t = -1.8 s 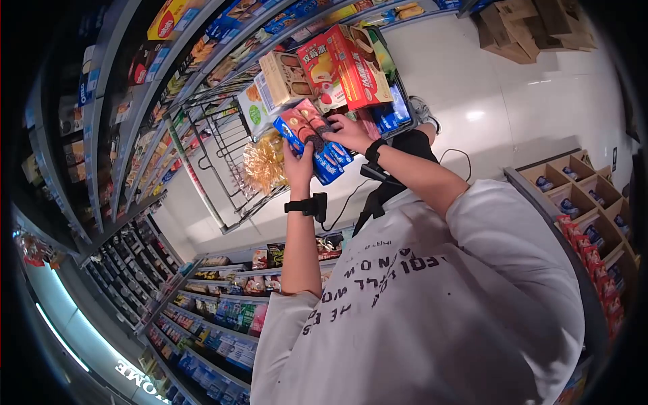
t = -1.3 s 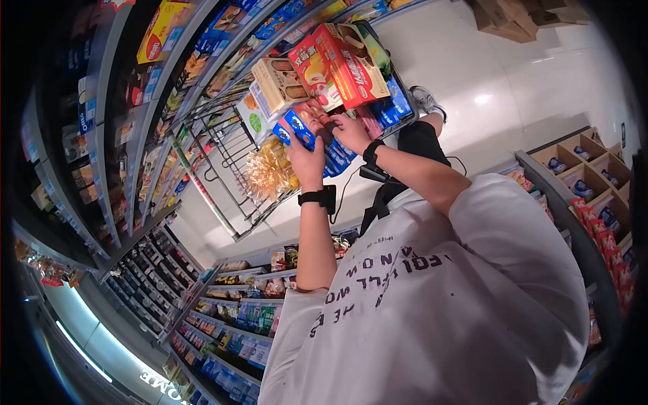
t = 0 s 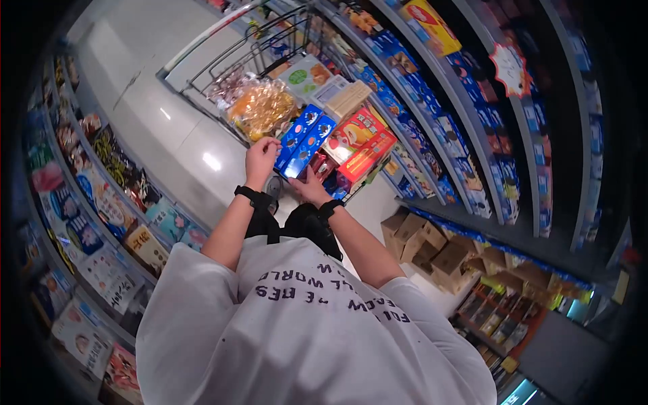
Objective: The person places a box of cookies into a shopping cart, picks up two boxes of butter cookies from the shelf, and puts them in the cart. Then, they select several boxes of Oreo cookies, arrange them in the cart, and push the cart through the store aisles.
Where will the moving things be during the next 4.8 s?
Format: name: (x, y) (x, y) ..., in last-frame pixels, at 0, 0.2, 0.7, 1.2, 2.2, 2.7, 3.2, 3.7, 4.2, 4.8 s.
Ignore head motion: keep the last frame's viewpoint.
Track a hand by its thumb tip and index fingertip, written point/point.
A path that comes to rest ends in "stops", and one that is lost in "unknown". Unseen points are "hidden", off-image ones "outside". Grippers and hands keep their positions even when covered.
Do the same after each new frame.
blue and pale yellow Oreo box: hidden hidden hidden (508, 179) (508, 181) (517, 185) (514, 183) (411, 196) (355, 214) (370, 185)
blue and green Oreo box: hidden hidden hidden (515, 176) (514, 180) (521, 184) (521, 185) (432, 184) (393, 209) (407, 200)
left hand: (274, 143)/(279, 143) (265, 167)/(267, 173) (275, 158)/(286, 168) (246, 135)/(236, 136) (504, 168)/(503, 159) (508, 172)/(509, 166) (511, 156)/(504, 157) (419, 156)/(420, 149) (360, 189)/(363, 185) (377, 174)/(376, 160)
right hand: (288, 179)/(302, 168) (285, 178)/(294, 169) (303, 195)/(309, 182) (392, 209)/(385, 208) (506, 198)/(512, 196) (517, 205)/(523, 202) (508, 212)/(522, 206) (496, 195)/(490, 172) (387, 218)/(395, 183) (425, 209)/(406, 198)

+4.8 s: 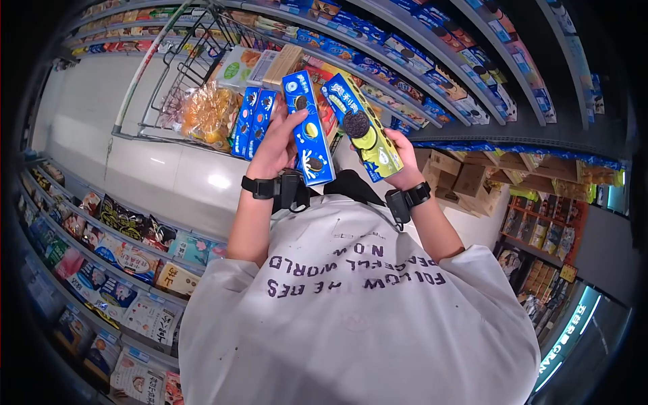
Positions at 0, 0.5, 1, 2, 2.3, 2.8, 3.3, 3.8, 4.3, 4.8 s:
blue and pale yellow Oreo box: (309, 128) (381, 118) (395, 91) (429, 135) (422, 138) (442, 141) (438, 142) (447, 143) (449, 148) (433, 155)
blue and green Oreo box: (361, 127) (417, 122) (457, 142) (457, 115) (468, 126) (474, 123) (476, 124) (483, 104) (464, 111) (465, 118)
left hand: (307, 114)/(306, 103) (377, 102)/(377, 97) (392, 80)/(392, 79) (433, 132)/(418, 114) (428, 139)/(409, 121) (451, 143)/(427, 122) (445, 145)/(428, 127) (452, 145)/(433, 130) (453, 145)/(435, 126) (440, 158)/(413, 140)
right hand: (387, 129)/(362, 126) (433, 133)/(410, 112) (466, 148)/(444, 130) (463, 119)/(447, 99) (471, 142)/(454, 112) (478, 137)/(461, 111) (480, 136)/(463, 110) (493, 116)/(477, 108) (474, 114)/(450, 119) (469, 141)/(444, 119)

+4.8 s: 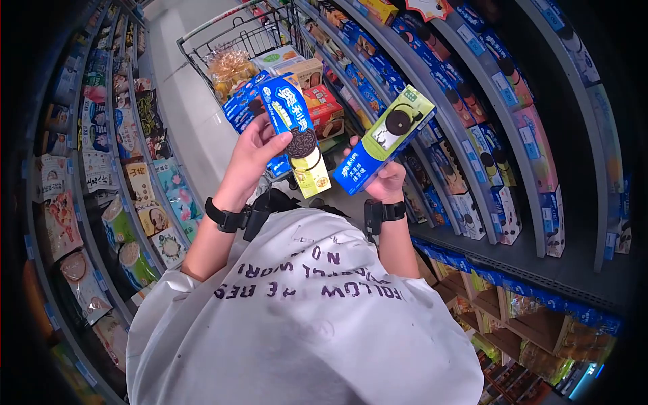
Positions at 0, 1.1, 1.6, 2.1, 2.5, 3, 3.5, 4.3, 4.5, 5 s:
blue and pale yellow Oreo box: (298, 137) (253, 117) (229, 104) (206, 87) (209, 76) (230, 72) (221, 66) (231, 74) (247, 84) (282, 102)
blue and green Oreo box: (384, 140) (301, 116) (253, 88) (217, 67) (229, 64) (256, 78) (236, 71) (257, 94) (275, 99) (322, 119)
left hand: (289, 131)/(285, 113) (246, 135)/(256, 112) (219, 99)/(222, 92) (197, 72)/(210, 74) (202, 59)/(222, 64) (225, 59)/(244, 63) (215, 58)/(228, 54) (227, 71)/(242, 65) (236, 71)/(258, 77) (273, 93)/(284, 86)
right hand: (383, 175)/(361, 135) (303, 149)/(318, 121) (239, 116)/(263, 85) (213, 89)/(233, 62) (227, 88)/(247, 61) (251, 88)/(272, 83) (236, 80)/(245, 73) (242, 104)/(267, 93) (272, 107)/(282, 102) (332, 125)/(332, 119)

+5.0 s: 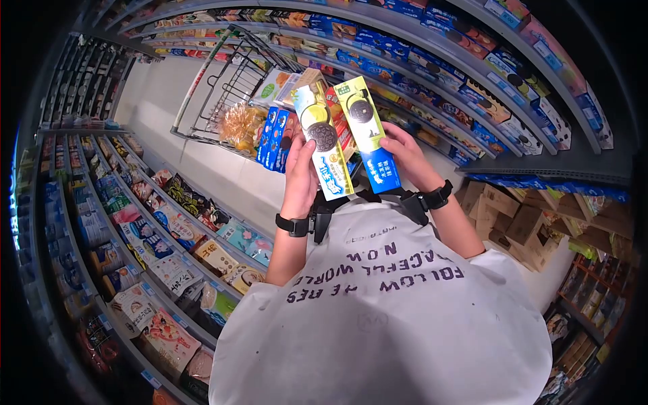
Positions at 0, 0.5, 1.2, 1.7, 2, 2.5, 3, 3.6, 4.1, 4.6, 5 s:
blue and pale yellow Oreo box: (324, 142) (352, 146) (384, 142) (347, 145) (329, 149) (231, 135) (243, 130) (273, 137) (295, 131) (302, 133) (305, 133)
blue and green Oreo box: (368, 135) (402, 141) (465, 142) (450, 138) (428, 140) (393, 132) (306, 140) (299, 137) (318, 142) (338, 135) (333, 142)
left hand: (311, 140)/(314, 125) (339, 149)/(343, 135) (367, 132)/(385, 129) (340, 140)/(372, 129) (326, 144)/(352, 133) (214, 137)/(233, 122) (236, 132)/(233, 127) (239, 129)/(266, 117) (288, 148)/(288, 123) (297, 152)/(297, 128) (298, 158)/(299, 133)
right hand: (381, 138)/(374, 127) (418, 137)/(400, 124) (481, 131)/(444, 128) (460, 128)/(417, 125) (434, 128)/(403, 128) (410, 125)/(389, 122) (315, 129)/(298, 134) (304, 132)/(301, 125) (314, 137)/(317, 134) (350, 132)/(333, 126) (339, 139)/(332, 140)

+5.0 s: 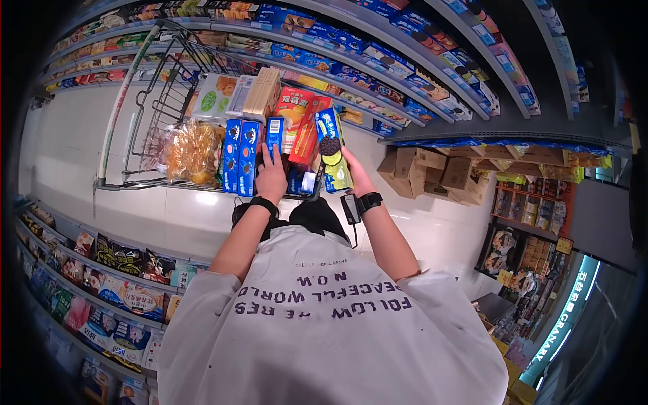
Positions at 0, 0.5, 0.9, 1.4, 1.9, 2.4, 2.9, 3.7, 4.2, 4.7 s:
blue and green Oreo box: (332, 150) (287, 143) (290, 146) (303, 152) (289, 144) (292, 147) (287, 150) (289, 146) (290, 134) (293, 143)
left hand: (277, 174)/(273, 146) (275, 166)/(270, 149) (276, 171)/(274, 152) (307, 165)/(301, 151) (293, 171)/(284, 147) (283, 165)/(279, 148) (292, 151)/(278, 121) (293, 149)/(284, 131) (295, 144)/(281, 129) (303, 139)/(295, 127)
right hand: (342, 146)/(327, 147) (279, 155)/(302, 136) (292, 144)/(303, 129) (314, 154)/(309, 149) (295, 166)/(293, 156) (313, 167)/(321, 141) (294, 161)/(282, 164) (284, 178)/(282, 177) (379, 209)/(375, 210) (406, 160)/(401, 160)

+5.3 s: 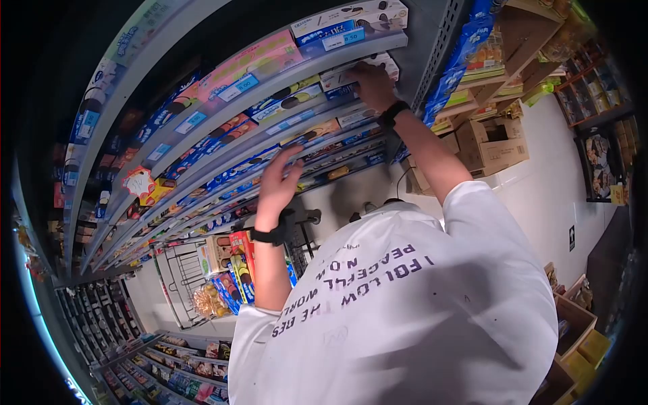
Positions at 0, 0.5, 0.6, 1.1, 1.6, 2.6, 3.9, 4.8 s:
white Oreo box: (358, 73) (359, 76) (359, 75) (286, 213) (236, 327) (228, 356) (210, 319) (230, 336)
left hand: (300, 163)/(300, 149) (343, 167)/(347, 156) (331, 172)/(335, 162) (273, 233)/(254, 210) (228, 355)/(217, 340) (226, 385)/(217, 375) (220, 334)/(224, 326) (225, 356)/(227, 344)
right hand: (357, 82)/(350, 73) (360, 80)/(347, 67) (362, 79)/(348, 66) (304, 223)/(286, 205) (244, 323)/(232, 303) (223, 336)/(219, 326) (212, 316)/(209, 311) (213, 334)/(206, 317)

